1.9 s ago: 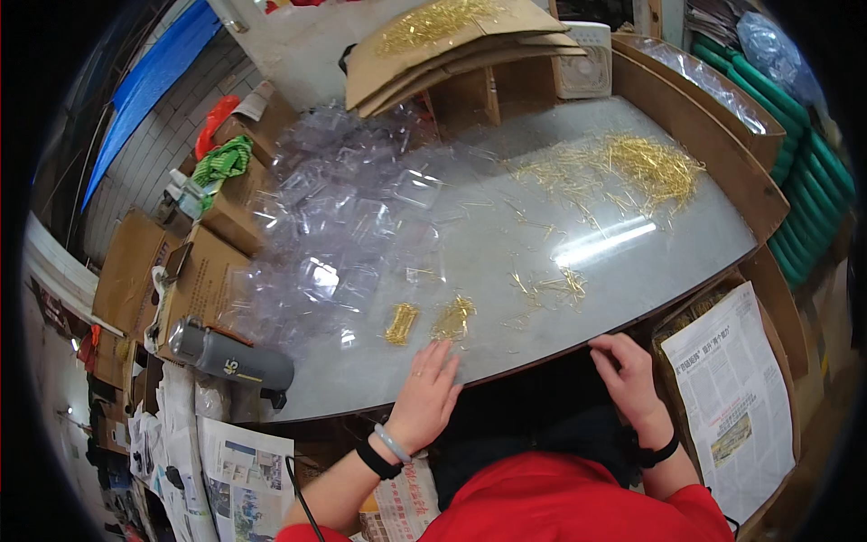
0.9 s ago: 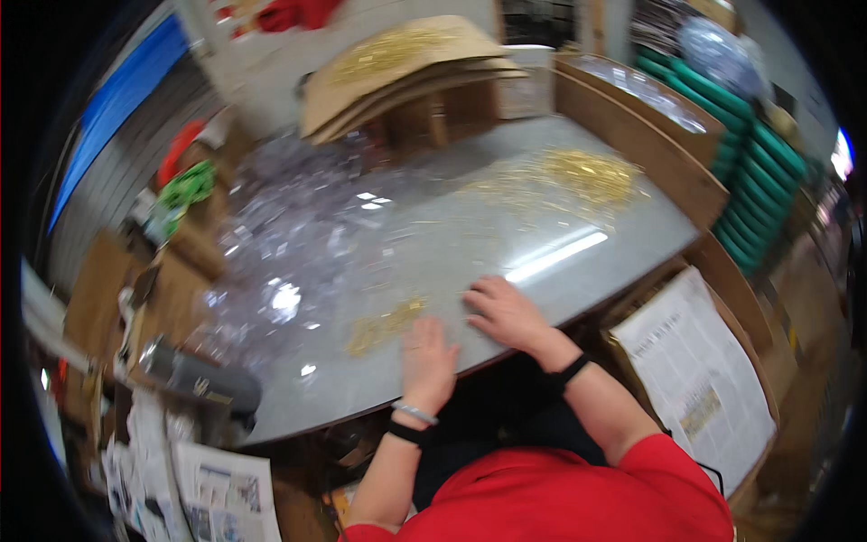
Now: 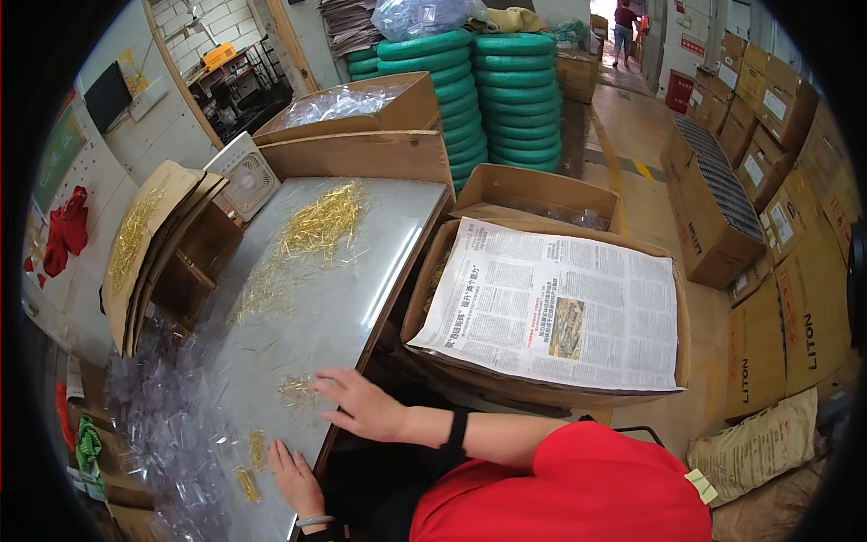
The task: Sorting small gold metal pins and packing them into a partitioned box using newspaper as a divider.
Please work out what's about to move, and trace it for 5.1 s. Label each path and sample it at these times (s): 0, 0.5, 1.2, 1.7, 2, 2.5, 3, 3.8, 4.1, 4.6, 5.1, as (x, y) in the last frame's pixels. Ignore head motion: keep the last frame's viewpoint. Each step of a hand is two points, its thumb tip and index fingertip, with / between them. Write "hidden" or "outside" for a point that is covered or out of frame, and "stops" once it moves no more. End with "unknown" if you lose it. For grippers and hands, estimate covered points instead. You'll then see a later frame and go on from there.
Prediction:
right hand: (329, 415)/(315, 383) (593, 235)/(590, 230) (541, 306)/(541, 285) (494, 381)/(470, 366) (466, 413)/(442, 404) (466, 415)/(447, 402) (388, 408)/(371, 400) (314, 394)/(296, 379) (325, 396)/(302, 380) (280, 427)/(262, 419) (241, 416)/(222, 419)

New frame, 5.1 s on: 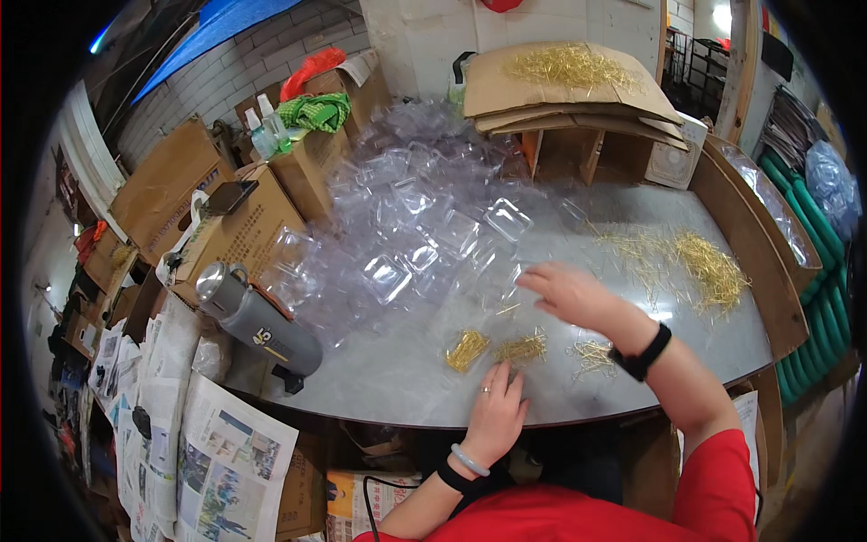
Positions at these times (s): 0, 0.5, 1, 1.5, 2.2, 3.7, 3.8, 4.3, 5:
bunch of gold pins: (522, 348) (522, 348) (522, 348) (522, 348) (522, 348) (521, 375) (527, 378) (555, 392) (565, 399)
clear plastic tray: hidden (533, 257) (546, 418) (570, 434) (573, 429) (684, 353) stops
left hand: (525, 402)/(519, 376) (529, 402)/(527, 380) (541, 422)/(535, 402) (560, 434)/(570, 430) (570, 458)/(573, 447) (516, 423)/(510, 384) (530, 417)/(525, 376) (539, 413)/(540, 378) (548, 419)/(556, 390)
right hand: (537, 306)/(518, 284) (552, 279)/(526, 244) (581, 425)/(556, 399) (564, 456)/(557, 418) (567, 454)/(593, 416) (544, 383)/(533, 367) (544, 396)/(534, 376) (587, 404)/(595, 381) (579, 403)/(585, 383)

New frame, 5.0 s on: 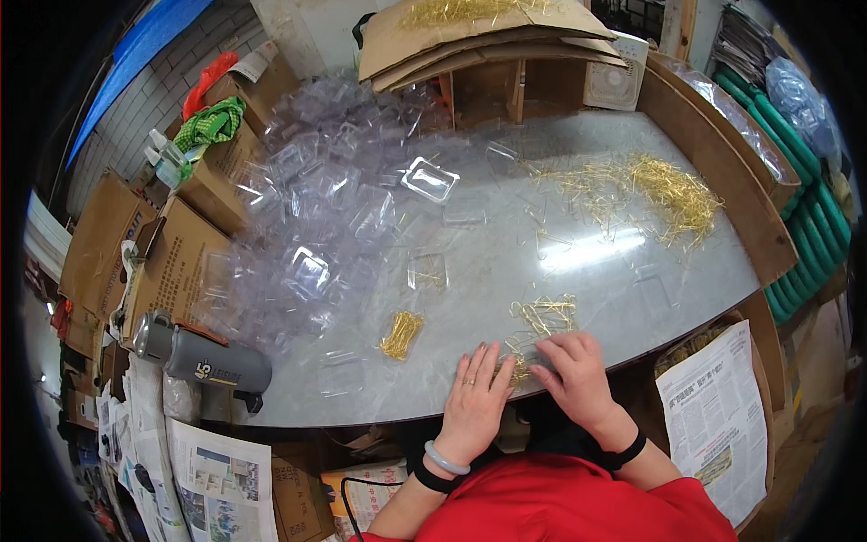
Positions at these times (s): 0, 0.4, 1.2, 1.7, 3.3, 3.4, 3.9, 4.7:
bunch of gold pins: (519, 369) (519, 369) (512, 367) (512, 359) (485, 370) (482, 370) (491, 372) (502, 364)
small loose cluster of gold pins: (546, 316) (550, 316) (516, 345) hidden hidden hidden hidden hidden
left hand: (509, 390)/(510, 357) (508, 390)/(504, 349) (509, 387)/(483, 332) (510, 388)/(490, 335) (481, 400)/(459, 342) (480, 398)/(464, 346) (492, 388)/(487, 345) (492, 384)/(493, 348)
right hand: (539, 367)/(541, 346) (565, 336)/(577, 300) (553, 356)/(546, 337) (552, 360)/(551, 344) (499, 386)/(493, 345) (499, 384)/(487, 348) (505, 384)/(485, 348) (510, 368)/(501, 337)

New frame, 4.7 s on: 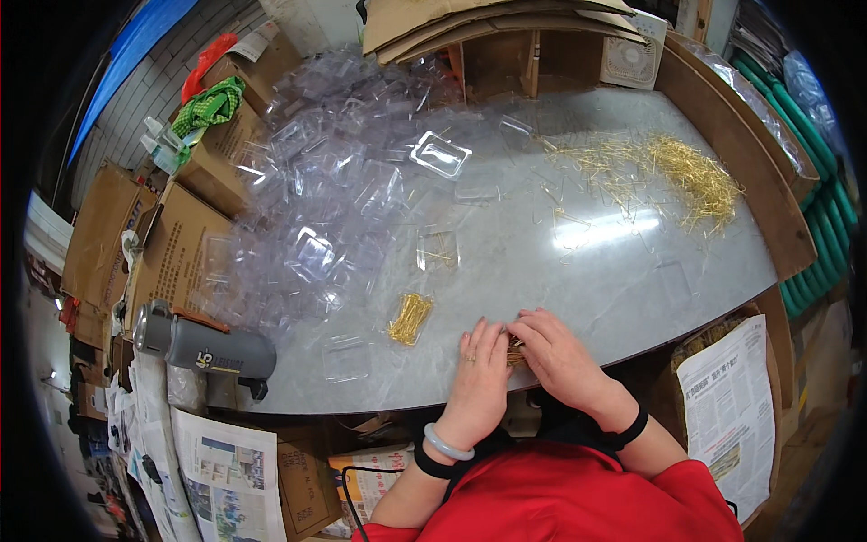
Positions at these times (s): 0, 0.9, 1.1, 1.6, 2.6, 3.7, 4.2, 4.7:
bunch of gold pins: (515, 351) (516, 348) (527, 340) (526, 342) (503, 352) (495, 354) (491, 430) (503, 355)
clear plastic tray: (672, 283) (672, 283) (672, 283) (672, 283) (446, 368) (511, 417) (494, 430) (505, 358)
left hand: (504, 370)/(505, 333) (508, 376)/(507, 330) (523, 370)/(512, 325) (515, 366)/(510, 327) (417, 362)/(428, 344) (479, 400)/(500, 389) (469, 415)/(494, 398) (493, 362)/(472, 327)
right hand: (523, 355)/(514, 321) (530, 358)/(515, 328) (541, 361)/(539, 314) (596, 332)/(610, 293) (526, 370)/(511, 331) (515, 364)/(506, 338) (518, 434)/(498, 414) (528, 365)/(514, 343)

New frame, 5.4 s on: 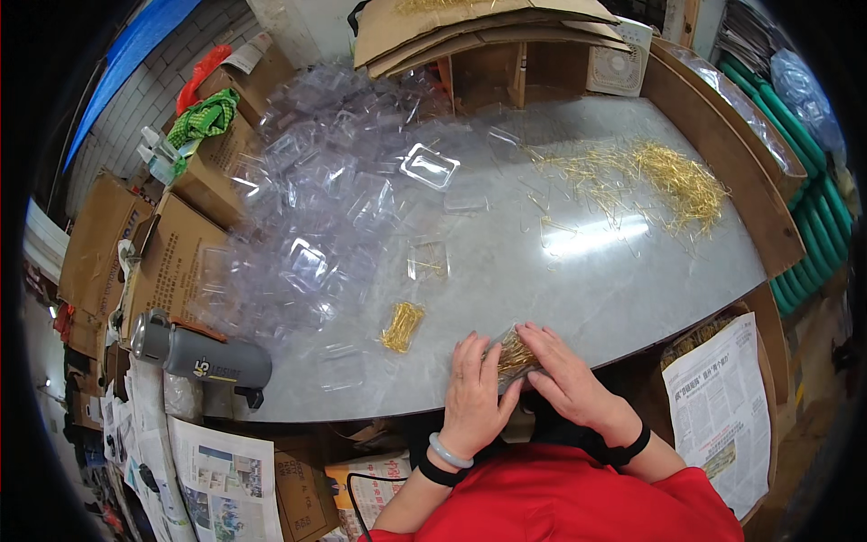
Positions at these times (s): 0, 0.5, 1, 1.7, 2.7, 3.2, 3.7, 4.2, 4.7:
bunch of gold pins: (513, 355) (515, 356) (518, 355) (522, 356) (493, 362) (518, 363) (516, 352) (505, 346) (517, 349)
right hand: (534, 375)/(522, 331) (543, 350)/(540, 333) (534, 335)/(538, 330) (532, 335)/(526, 325) (505, 349)/(507, 339) (528, 340)/(523, 320) (543, 362)/(553, 368) (504, 355)/(513, 318) (522, 383)/(525, 318)

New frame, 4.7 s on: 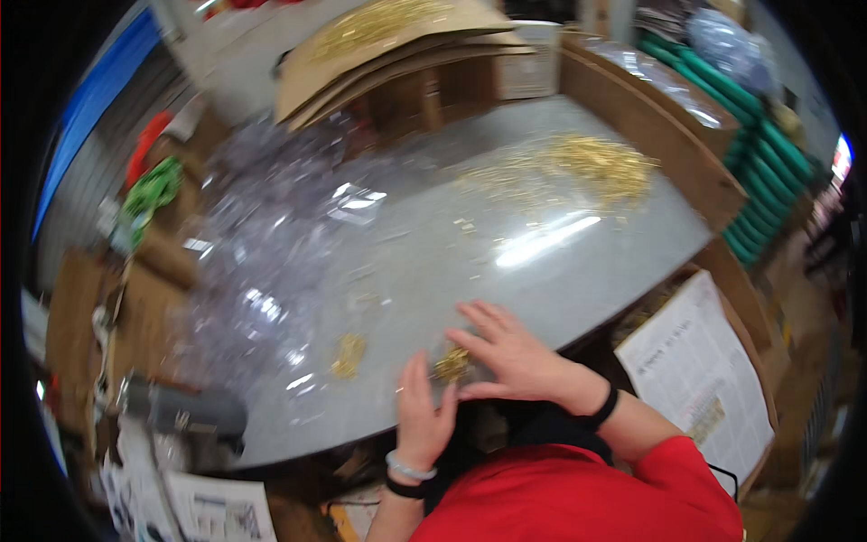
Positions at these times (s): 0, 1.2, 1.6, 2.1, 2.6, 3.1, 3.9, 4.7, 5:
left hand: (450, 389)/(420, 354) (429, 407)/(406, 368) (432, 407)/(409, 367) (433, 409)/(413, 368) (433, 409)/(413, 368) (449, 400)/(431, 362) (462, 397)/(437, 362) (458, 392)/(407, 361) (457, 394)/(399, 364)
right hand: (463, 392)/(452, 331) (438, 376)/(433, 347) (440, 378)/(436, 346) (440, 380)/(435, 346) (446, 390)/(437, 349) (480, 343)/(465, 316) (482, 368)/(463, 334) (470, 369)/(464, 326) (437, 386)/(439, 333)

